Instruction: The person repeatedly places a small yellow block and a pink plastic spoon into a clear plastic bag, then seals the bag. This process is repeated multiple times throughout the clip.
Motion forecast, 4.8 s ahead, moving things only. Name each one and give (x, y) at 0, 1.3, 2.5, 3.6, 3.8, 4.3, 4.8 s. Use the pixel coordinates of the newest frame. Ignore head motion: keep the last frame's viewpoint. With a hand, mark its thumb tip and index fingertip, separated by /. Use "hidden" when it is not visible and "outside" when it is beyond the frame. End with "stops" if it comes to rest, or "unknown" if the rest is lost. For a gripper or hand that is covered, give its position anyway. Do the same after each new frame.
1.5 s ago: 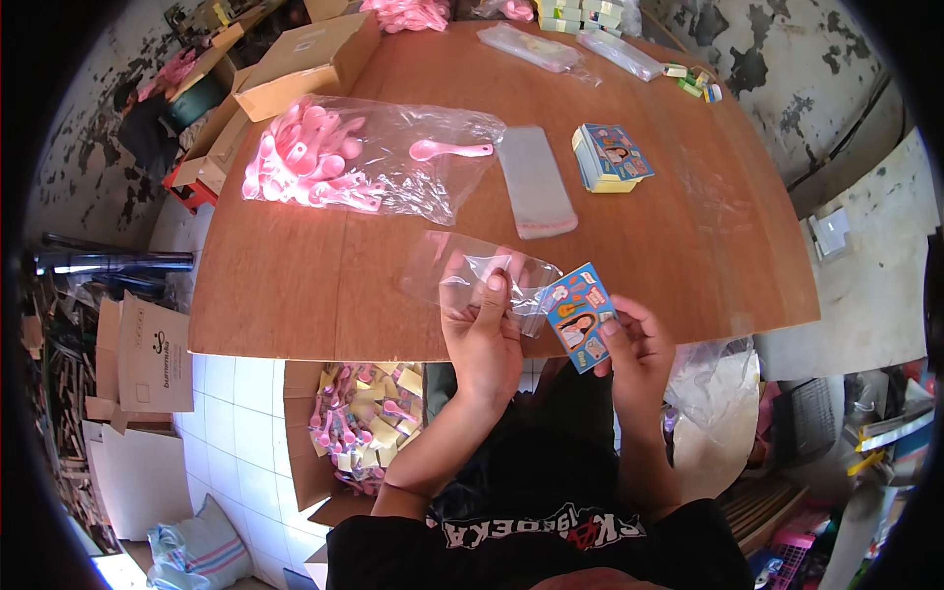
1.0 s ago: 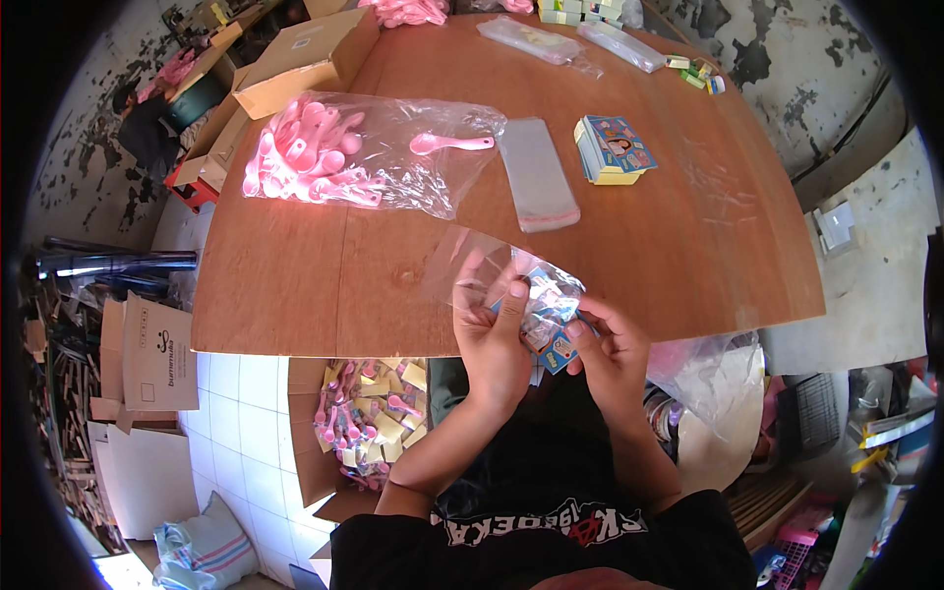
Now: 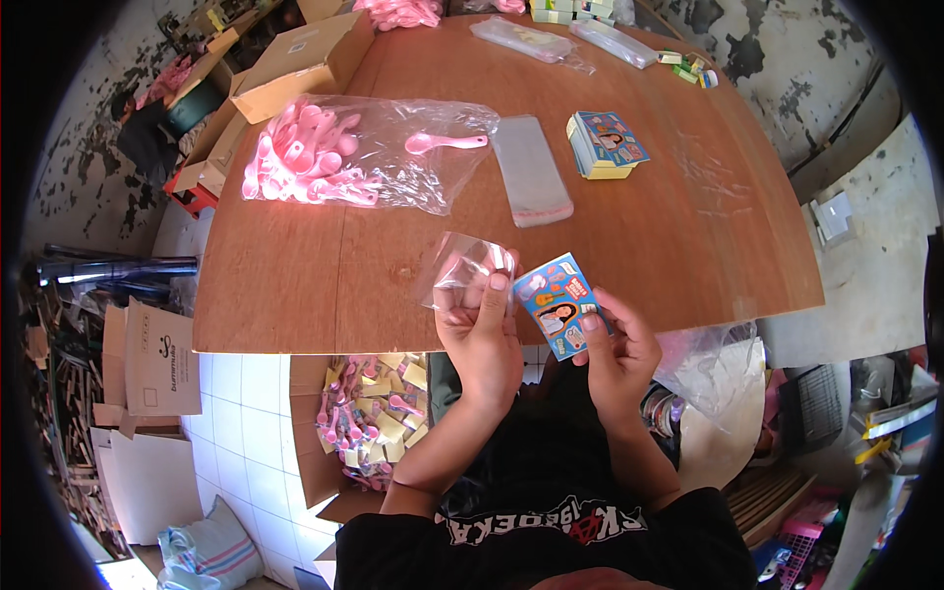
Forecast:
small clear plastic bag: (494, 285) (497, 302) (497, 286) (474, 313) (396, 319) (379, 327) (413, 286)
blue picture card with yellow back: (559, 307) (553, 317) (511, 298) (461, 303) (379, 323) (343, 328) (378, 287)
pink plastic spoon: (444, 142) (444, 142) (444, 142) (444, 142) (444, 142) (434, 149) (523, 282)
left hand: (497, 280)/(470, 253) (506, 294)/(486, 267) (558, 315)/(558, 274) (468, 304)/(487, 265) (369, 310)/(369, 275) (329, 315)/(327, 280) (346, 278)/(357, 252)
right hand: (589, 318)/(594, 293) (579, 329)/(586, 304) (563, 315)/(567, 287) (523, 338)/(502, 320) (489, 322)/(471, 299) (454, 151)/(458, 144) (551, 294)/(548, 275)

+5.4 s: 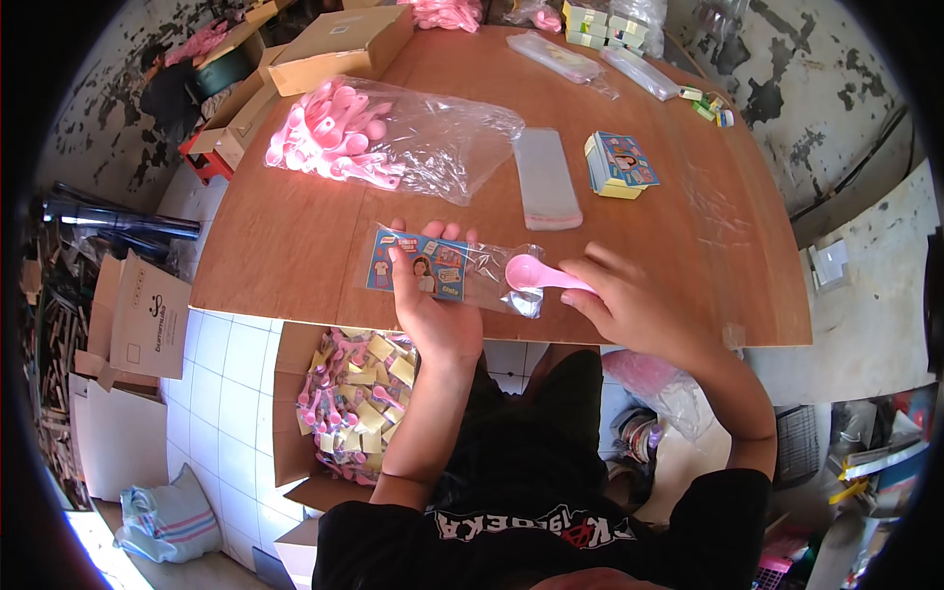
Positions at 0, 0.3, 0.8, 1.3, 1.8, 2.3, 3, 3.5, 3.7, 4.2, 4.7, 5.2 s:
small clear plastic bag: (454, 270) (455, 273) (452, 278) (456, 282) (464, 284) (529, 273) (566, 263) (559, 323) (577, 316) (552, 283) (554, 267) (546, 279)
blue picture card with yellow back: (417, 265) (419, 270) (419, 273) (427, 272) (429, 275) (499, 278) (566, 309) (549, 363) (545, 354) (535, 331) (545, 298) (542, 300)
pink plastic spoon: (547, 276) (550, 284) (531, 289) (521, 290) (504, 285) (540, 261) (557, 265) (552, 278) (549, 283) (544, 296) (538, 266) (537, 256)
left hand: (390, 251)/(404, 225) (391, 258)/(401, 226) (387, 261)/(404, 226) (399, 257)/(415, 225) (429, 258)/(431, 231) (458, 254)/(484, 247) (562, 266)/(545, 210) (557, 278)/(571, 258) (558, 288)/(572, 262) (519, 267)/(523, 231) (524, 240)/(525, 225) (529, 247)/(539, 233)
right hand: (569, 300)/(566, 272) (575, 306)/(572, 281) (555, 314)/(543, 261) (544, 311)/(532, 249) (541, 313)/(523, 240) (576, 259)/(563, 246) (606, 232)/(619, 242) (595, 267)/(599, 252) (604, 276)/(601, 262) (734, 176)/(728, 169) (577, 293)/(572, 259) (569, 257)/(561, 249)

